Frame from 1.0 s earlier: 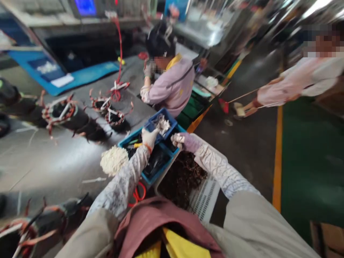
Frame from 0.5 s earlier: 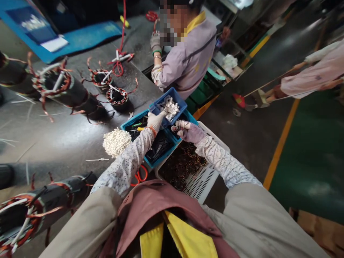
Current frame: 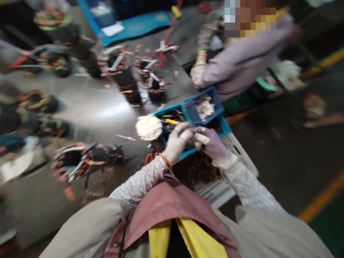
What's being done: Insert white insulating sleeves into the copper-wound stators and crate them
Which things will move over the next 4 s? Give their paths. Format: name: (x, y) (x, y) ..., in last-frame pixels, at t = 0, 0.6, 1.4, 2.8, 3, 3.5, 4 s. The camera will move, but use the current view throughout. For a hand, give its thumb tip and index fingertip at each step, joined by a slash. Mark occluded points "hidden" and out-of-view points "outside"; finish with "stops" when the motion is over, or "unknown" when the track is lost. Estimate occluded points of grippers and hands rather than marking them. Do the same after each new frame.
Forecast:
copper-wound stator with lead wires: (73, 162) (73, 162) (89, 162) (91, 160) (93, 159) (91, 160) (83, 162)
right hand: (193, 137)/(197, 135) (89, 211)/(110, 189) (81, 163)/(83, 160) (76, 167)/(77, 168) (77, 166)/(77, 168) (77, 166)/(77, 167) (77, 165)/(73, 164)

